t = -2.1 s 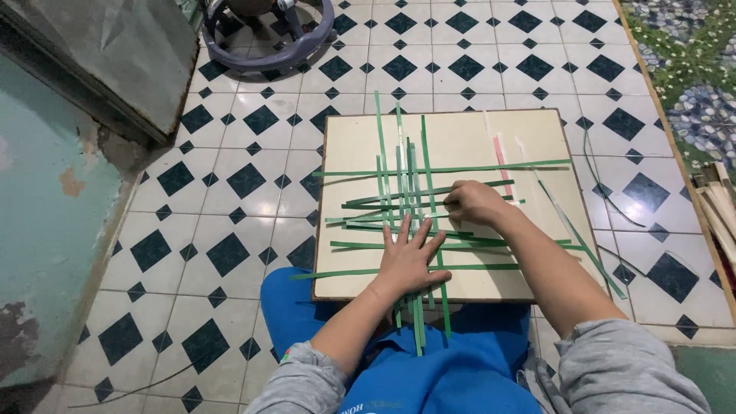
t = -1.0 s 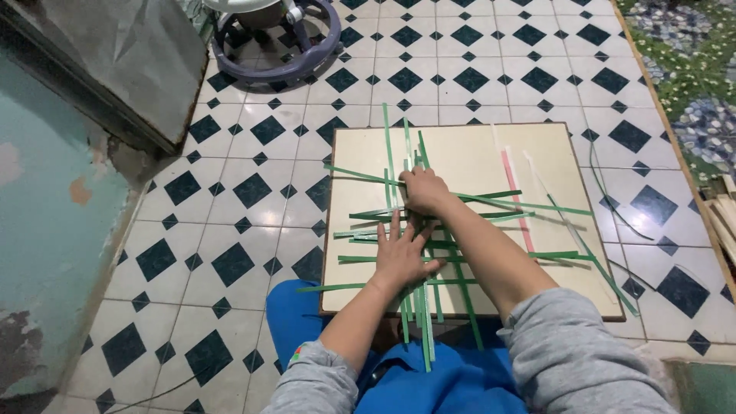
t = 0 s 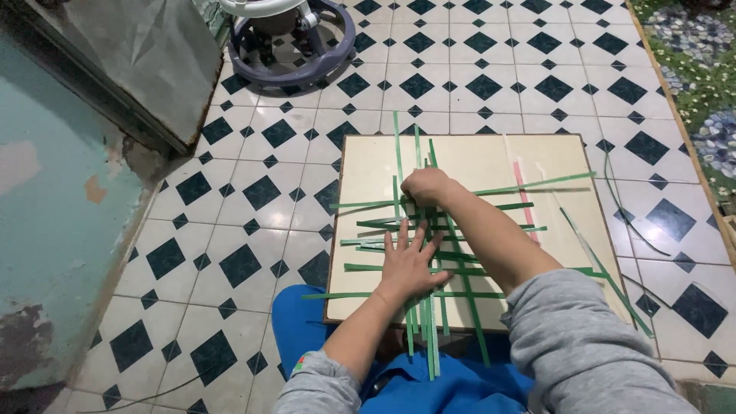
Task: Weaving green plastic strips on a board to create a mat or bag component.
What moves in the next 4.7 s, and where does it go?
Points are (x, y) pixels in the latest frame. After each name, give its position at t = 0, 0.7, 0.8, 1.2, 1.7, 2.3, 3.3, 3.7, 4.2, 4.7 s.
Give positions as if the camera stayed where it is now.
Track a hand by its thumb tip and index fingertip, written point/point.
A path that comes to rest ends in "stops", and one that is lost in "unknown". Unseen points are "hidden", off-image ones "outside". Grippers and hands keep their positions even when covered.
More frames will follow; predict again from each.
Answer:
green plastic strip: (466, 194) (475, 202) (472, 202) (472, 201) (474, 192) (474, 199) (471, 196) (472, 202) (474, 211) (470, 205)
right hand: (417, 195)/(412, 200) (439, 193)/(434, 190) (443, 197)/(436, 192) (461, 203)/(453, 194) (468, 195)/(455, 190) (451, 184)/(450, 173) (406, 203)/(414, 191) (410, 204)/(413, 197) (411, 206)/(415, 204) (418, 206)/(416, 198)

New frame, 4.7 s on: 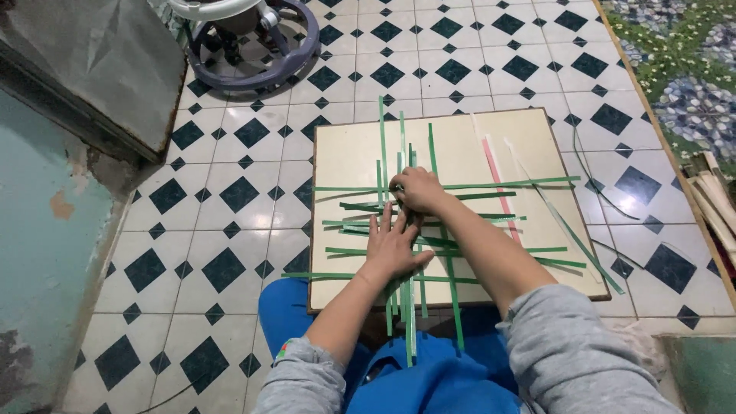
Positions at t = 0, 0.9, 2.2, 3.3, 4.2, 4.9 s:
left hand: (433, 254)/(422, 219) (404, 281)/(412, 273) (394, 265)/(392, 270) (404, 270)/(399, 262) (432, 289)/(428, 245) (441, 277)/(432, 232)
right hand: (395, 193)/(393, 186) (400, 199)/(393, 186) (398, 208)/(392, 191) (397, 195)/(389, 182) (449, 270)/(432, 235) (454, 289)/(457, 267)

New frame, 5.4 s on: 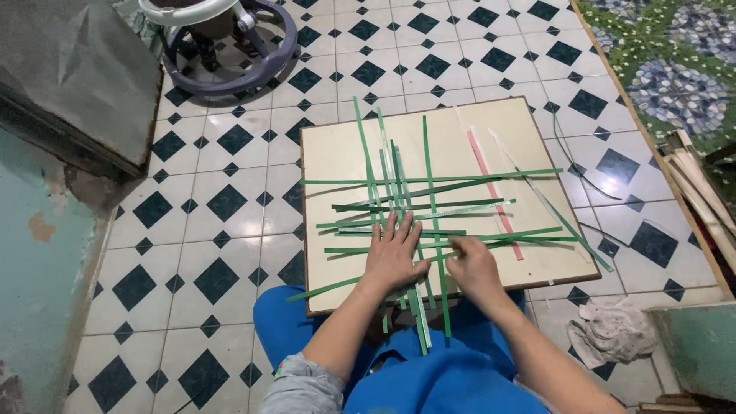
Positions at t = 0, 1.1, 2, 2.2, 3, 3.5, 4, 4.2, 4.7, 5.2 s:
green plastic strip: (435, 223) (421, 224) (413, 218) stops
right hand: (450, 260)/(449, 241) (419, 235)/(421, 214) (527, 196)/(521, 187) (495, 201)/(489, 191) (441, 224)/(437, 224) (436, 227)/(434, 229) (438, 219)/(435, 220) (439, 218)/(438, 219) (440, 216)/(436, 215) (444, 205)/(435, 207)

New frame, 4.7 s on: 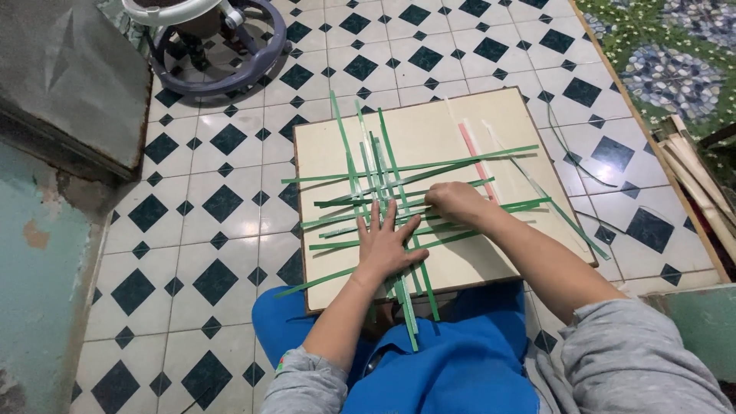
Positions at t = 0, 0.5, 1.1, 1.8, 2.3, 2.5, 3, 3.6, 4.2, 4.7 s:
green plastic strip: (557, 207) (557, 207) (557, 207) (557, 207) (557, 207) (557, 207) (554, 202) (566, 200) (533, 193) (578, 173)
right hand: (433, 208)/(429, 206) (437, 196)/(428, 199) (379, 196)/(374, 196) (373, 219)/(365, 196) (377, 225)/(364, 199) (382, 208)/(368, 193) (559, 206)/(573, 203) (578, 207)/(574, 206) (538, 203)/(535, 192) (580, 188)/(578, 168)

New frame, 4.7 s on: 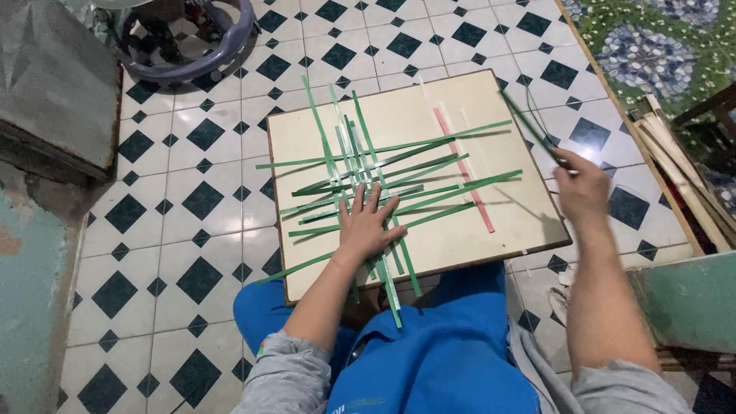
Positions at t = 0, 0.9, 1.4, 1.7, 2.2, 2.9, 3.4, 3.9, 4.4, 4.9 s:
green plastic strip: (552, 152) (479, 236) (467, 218) (473, 221) (479, 228) (474, 234) (447, 241) (447, 236) (444, 234) (442, 232)
left hand: (407, 227)/(397, 196) (392, 263)/(375, 224) (395, 266)/(382, 231) (396, 268)/(382, 230) (403, 277)/(386, 228) (402, 274)/(401, 236) (401, 264)/(403, 221) (401, 265)/(401, 211) (401, 263)/(401, 211) (395, 311)/(396, 289)
right hand: (557, 168)/(554, 148) (480, 239)/(471, 236) (464, 219)/(464, 226) (471, 221)/(470, 226) (434, 241)/(430, 243) (437, 248)/(428, 248) (412, 247)/(406, 237) (418, 244)/(403, 238) (411, 251)/(399, 244) (408, 248)/(389, 246)

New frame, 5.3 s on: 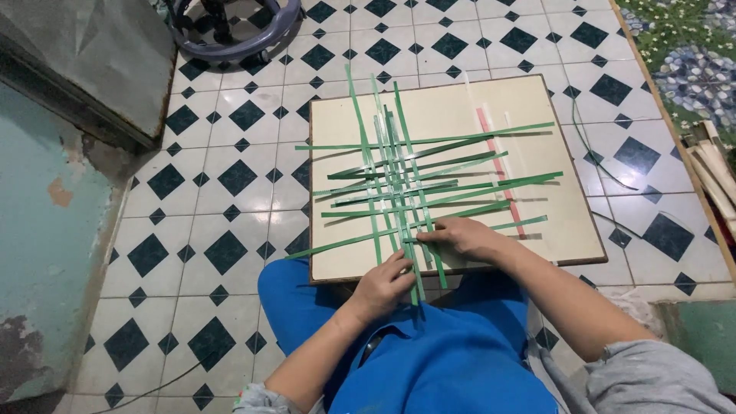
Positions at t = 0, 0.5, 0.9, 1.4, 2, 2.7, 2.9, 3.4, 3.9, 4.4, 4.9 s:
green plastic strip: (475, 230) (476, 229) (477, 231) (474, 232) (465, 234) (462, 232) (461, 232) (458, 237) (457, 228) stops
left hand: (416, 285)/(412, 278) (420, 274)/(417, 264) (418, 271)/(407, 265) (411, 260)/(405, 256) (404, 244)/(404, 245) (399, 243)/(401, 246) (399, 243)/(402, 243) (403, 247)/(403, 249) (411, 270)/(411, 252) (414, 264)/(416, 253) (403, 272)/(397, 257)
right hand: (440, 238)/(418, 239) (439, 239)/(421, 239) (439, 238)/(422, 240) (438, 238)/(424, 240) (446, 240)/(431, 240) (445, 242)/(433, 241) (446, 242)/(434, 241) (442, 249)/(427, 244) (431, 239)/(422, 230) (426, 236)/(430, 233) (429, 234)/(429, 230)

